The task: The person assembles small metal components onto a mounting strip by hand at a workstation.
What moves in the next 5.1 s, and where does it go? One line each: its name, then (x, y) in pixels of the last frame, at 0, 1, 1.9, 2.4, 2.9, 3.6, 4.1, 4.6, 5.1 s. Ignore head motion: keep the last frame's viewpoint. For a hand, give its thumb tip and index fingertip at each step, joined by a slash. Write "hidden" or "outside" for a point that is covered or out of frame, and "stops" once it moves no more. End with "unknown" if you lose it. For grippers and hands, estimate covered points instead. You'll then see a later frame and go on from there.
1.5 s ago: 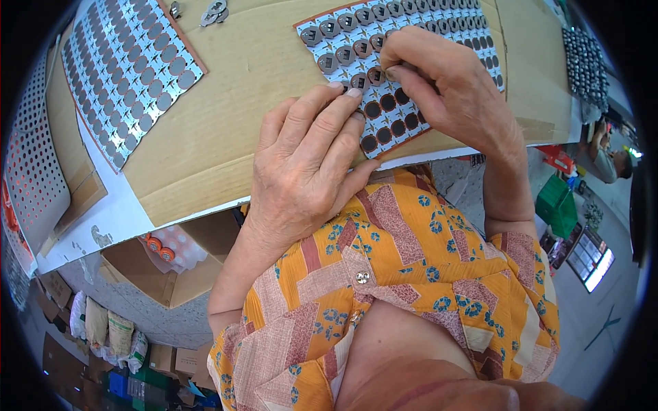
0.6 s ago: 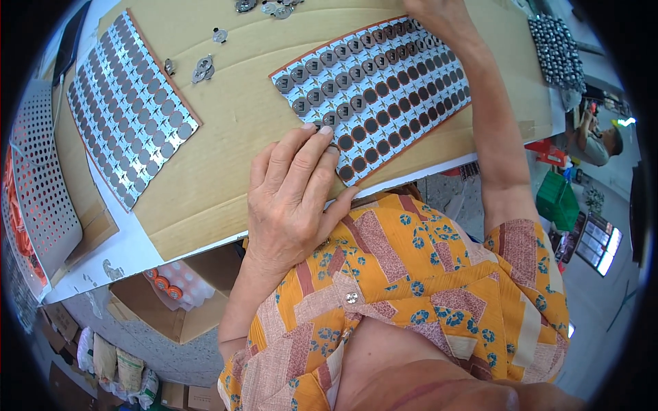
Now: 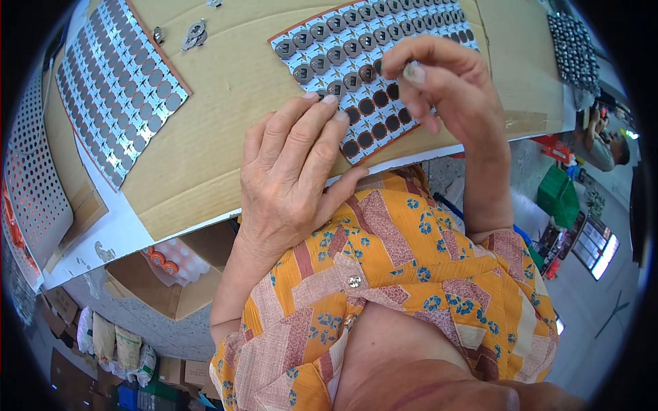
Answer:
round metal contact disc: (409, 71) (387, 74) stops
round metal contact disc: hidden hidden hidden hidden hidden (406, 67) (407, 60) (386, 69) (386, 69)
right hand: (411, 70)/(389, 68) (395, 73)/(385, 62) (397, 77)/(395, 71) (402, 63)/(398, 56) outside (405, 71)/(401, 63) (413, 69)/(405, 54) outside outside

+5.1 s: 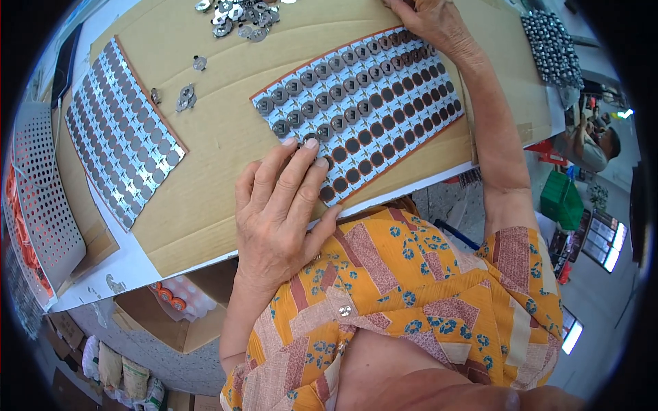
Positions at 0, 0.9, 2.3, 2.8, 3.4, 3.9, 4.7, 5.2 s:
round metal contact disc: (367, 19) (367, 102) (352, 111) stops
round metal contact disc: (187, 94) (187, 94) (187, 94) (319, 45) (326, 35) (314, 43) stops
round metal contact disc: (182, 103) (182, 103) (182, 103) (319, 48) (326, 37) (315, 47) (310, 49) (309, 49)
left hand: (327, 209)/(321, 165) (320, 211)/(312, 168) (314, 34)/(311, 18) (280, 39)/(283, 25) (310, 48)/(324, 25) (295, 34)/(301, 30) (291, 50)/(297, 42) (285, 44)/(290, 42)
right hand: outside (375, 105)/(375, 96) (348, 15)/(332, 4) (338, 32)/(333, 23) (344, 22)/(344, 17) (322, 47)/(310, 28) (328, 56)/(323, 44) (323, 59)/(316, 41)

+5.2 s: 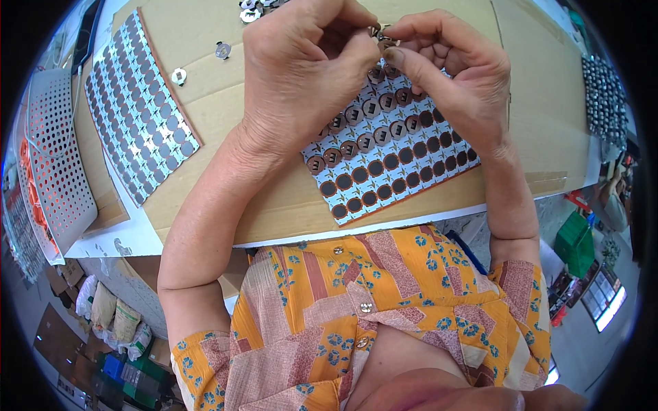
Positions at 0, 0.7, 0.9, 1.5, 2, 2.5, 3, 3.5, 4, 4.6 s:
round metal contact disc: (382, 38) (408, 32) (404, 40) (398, 30) (418, 32) (425, 42) (438, 134) (448, 119) (443, 111) (445, 99)
round metal contact disc: (378, 39) (398, 34) (398, 52) (393, 40) (367, 8) (412, 41) (405, 131) (409, 164) stops
round metal contact disc: hidden (375, 49) (396, 66) (397, 62) (367, 33) (417, 69) (412, 159) (411, 184) stops
left hand: (358, 30)/(365, 29) (371, 32)/(377, 31) (390, 45)/(395, 44) (380, 37)/(380, 48) (361, 14)/(358, 15) (408, 52)/(407, 41) (405, 150)/(406, 135) (401, 170)/(404, 163) stops
right hand: (394, 55)/(390, 34) (423, 30)/(400, 17) (476, 75)/(453, 50) (420, 34)/(400, 37) (449, 23)/(432, 34) (446, 53)/(429, 35) (443, 138)/(449, 110) (454, 123)/(454, 103) (449, 117)/(449, 92) (450, 106)/(449, 87)

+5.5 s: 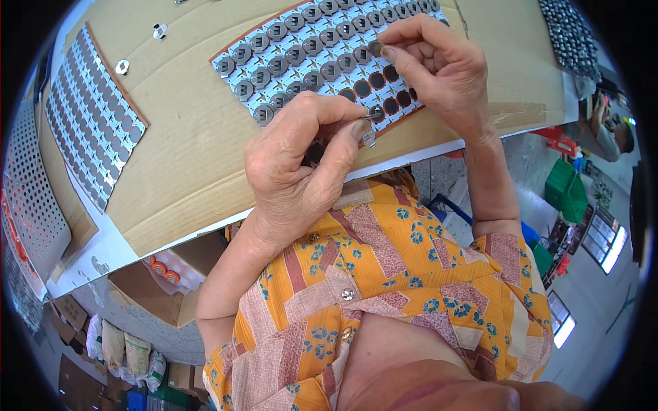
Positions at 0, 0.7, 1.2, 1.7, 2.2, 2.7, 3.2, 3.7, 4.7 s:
round metal contact disc: (370, 116) (363, 116) (365, 99) (394, 69) (405, 39) (391, 47) stops
round metal contact disc: (367, 137) (365, 128) (363, 125) (368, 125) (370, 128) (365, 126) (352, 107) (347, 104) (383, 130)
left hand: (355, 125)/(353, 119) (356, 122)/(352, 112) (351, 113)/(349, 106) (358, 116)/(357, 96) (359, 118)/(356, 100) (357, 116)/(353, 101) (341, 100)/(343, 86) (336, 95)/(345, 71) (360, 120)/(363, 120)
right hand: (388, 49)/(382, 35) (389, 55)/(380, 44) (396, 57)/(388, 36) (401, 70)/(390, 53) (415, 45)/(407, 30) (404, 49)/(397, 37) (395, 67)/(389, 51) (363, 97)/(363, 82) (389, 126)/(392, 122)

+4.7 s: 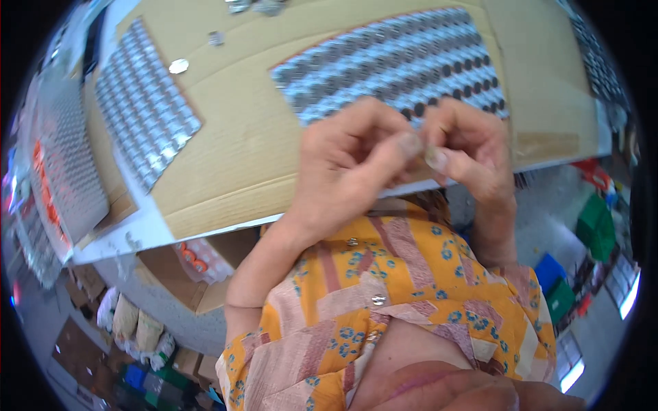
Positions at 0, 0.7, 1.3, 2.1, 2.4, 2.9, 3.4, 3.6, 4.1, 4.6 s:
round metal contact disc: (429, 154) (468, 76) (457, 71) (458, 70) hidden hidden hidden hidden (460, 69) (460, 69)
round metal contact disc: (216, 39) (216, 39) (216, 39) (216, 39) (216, 39) (216, 39) (247, 28) outside (467, 60) (455, 64)
shiny round metal contact disc: (179, 67) (179, 67) (179, 67) (179, 67) (179, 67) hidden hidden hidden (426, 124) (438, 115)
left hand: (410, 143)/(412, 143) (426, 155)/(429, 88) (430, 157)/(427, 87) unknown
right hand: (435, 152)/(437, 148) (478, 74)/(478, 64) (468, 74)/(463, 60) (466, 74)/(463, 63) (462, 81)/(460, 73) (394, 44)/(381, 33) (249, 25)/(243, 17) outside (475, 60)/(470, 50) (466, 72)/(465, 61)

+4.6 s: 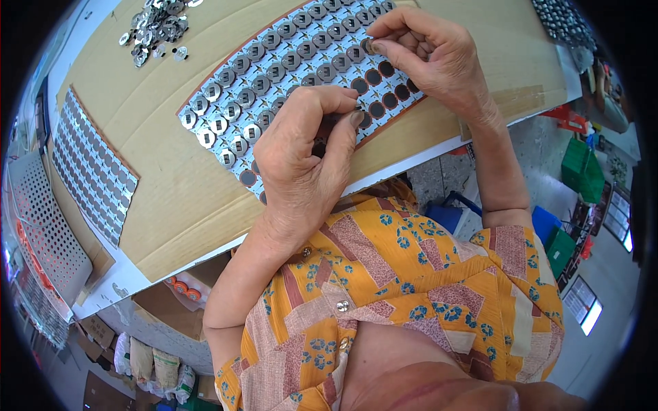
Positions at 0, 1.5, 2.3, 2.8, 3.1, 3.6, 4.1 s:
shiny round metal contact disc: (358, 107) (387, 55) (384, 44) (381, 54) hidden hidden hidden
round metal contact disc: (181, 53) (181, 53) (181, 53) (181, 53) (181, 53) outside (354, 12)
left hand: (351, 118)/(346, 108) (340, 124)/(311, 65) (368, 149)/(375, 100) (365, 148)/(358, 99) (341, 165)/(326, 121) (345, 172)/(331, 123) (328, 155)/(313, 110)
right hand: (382, 50)/(378, 39) (392, 49)/(379, 44) (391, 40)/(382, 30) (383, 48)/(384, 42) (246, 27)/(238, 22) outside (364, 13)/(352, 10)

